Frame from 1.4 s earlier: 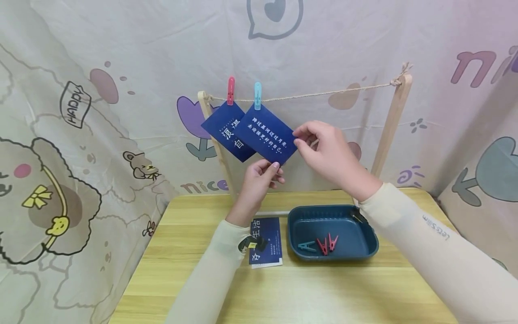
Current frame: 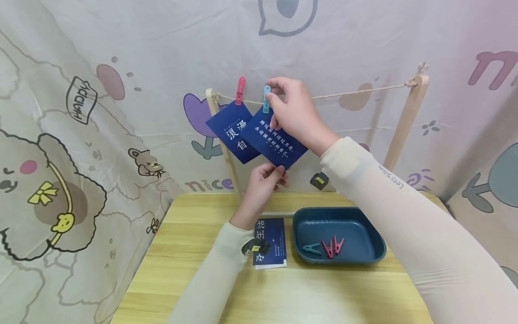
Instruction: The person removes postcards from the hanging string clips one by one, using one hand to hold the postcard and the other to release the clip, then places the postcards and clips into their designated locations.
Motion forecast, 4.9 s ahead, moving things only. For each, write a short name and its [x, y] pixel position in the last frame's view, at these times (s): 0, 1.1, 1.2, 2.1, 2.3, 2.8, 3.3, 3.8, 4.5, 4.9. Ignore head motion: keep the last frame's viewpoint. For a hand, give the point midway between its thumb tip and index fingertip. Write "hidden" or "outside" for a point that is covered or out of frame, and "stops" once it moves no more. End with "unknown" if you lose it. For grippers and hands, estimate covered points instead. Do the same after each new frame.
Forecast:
blue postcard with small text lines: [276, 138] [273, 137] [273, 137] [271, 148] [272, 152] [274, 162] [275, 172] [271, 186] [271, 203] [269, 209]
light blue clothespin: [266, 99] [267, 92] [268, 92] [282, 106] [290, 119] [311, 147] [318, 167] [321, 183] [323, 210] [323, 215]
left hand: [281, 168] [279, 167] [279, 168] [275, 178] [275, 182] [275, 192] [274, 201] [267, 214] [264, 230] [262, 235]
right hand: [260, 84] [262, 81] [262, 81] [279, 101] [287, 114] [309, 143] [315, 162] [317, 178] [318, 204] [318, 212]

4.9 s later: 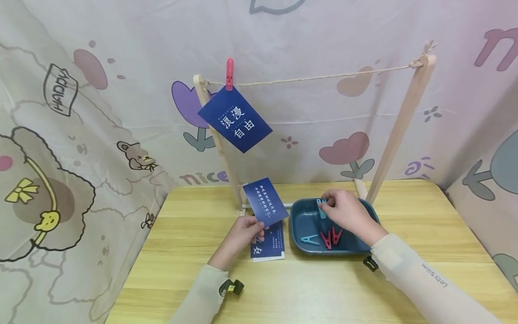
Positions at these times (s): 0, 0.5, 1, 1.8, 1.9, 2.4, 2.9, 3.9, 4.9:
blue postcard with small text lines: [265, 202] [266, 210] [269, 215] [271, 215] [271, 216] [271, 216] [272, 216] [273, 217] [275, 221]
light blue clothespin: [321, 208] [321, 214] [322, 222] [321, 225] stops
left hand: [258, 229] [259, 235] stops
right hand: [316, 204] [317, 209] [318, 217] [317, 221] stops

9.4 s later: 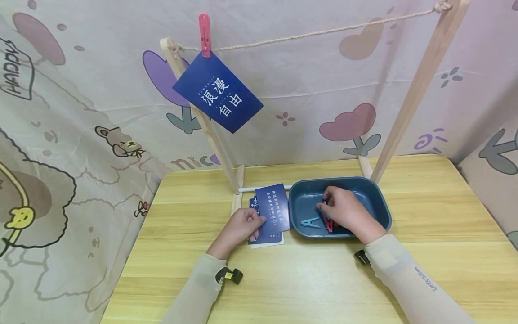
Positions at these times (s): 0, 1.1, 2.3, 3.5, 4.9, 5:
blue postcard with small text lines: [272, 209] [272, 221] stops
blue postcard with four large characters: [219, 92] [219, 92] [225, 98] stops
red clothespin: [205, 35] [205, 35] [205, 35] [204, 36] [206, 15] [204, 1]
left hand: [256, 225] [245, 204] [227, 132] [232, 129] [229, 131] [228, 131]
right hand: [317, 205] [321, 186] [272, 109] [196, 16] outside outside

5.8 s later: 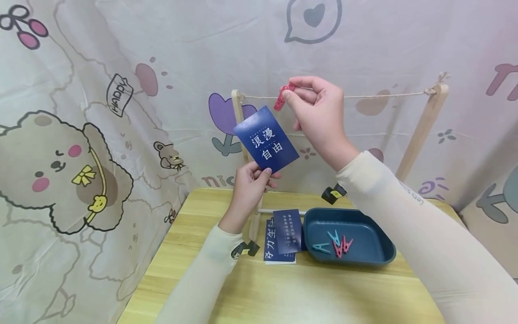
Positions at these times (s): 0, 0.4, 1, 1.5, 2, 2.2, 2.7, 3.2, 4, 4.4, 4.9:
blue postcard with four large characters: [266, 140] [273, 153] [282, 186] [286, 200] [284, 214] [285, 219] [286, 226] [288, 232] stops
red clothespin: [283, 97] [301, 120] [328, 161] [337, 183] [346, 211] [349, 221] [354, 235] [358, 245] stops
left hand: [267, 166] [271, 178] [276, 209] [278, 222] [274, 235] [274, 239] [274, 245] [273, 248] [272, 244] [272, 244] [273, 226]
right hand: [281, 84] [300, 108] [325, 152] [334, 176] [341, 203] [344, 217] [351, 232] [355, 240] [354, 243] [354, 243] [353, 238]

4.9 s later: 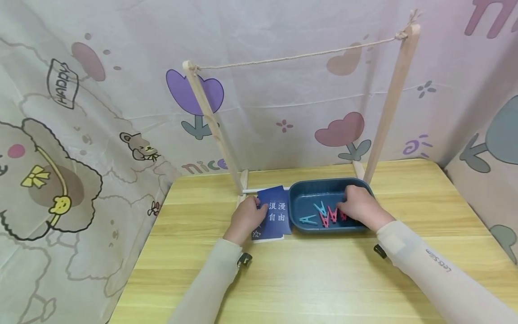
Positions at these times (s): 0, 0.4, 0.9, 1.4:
right hand: [338, 206] [339, 199] stops

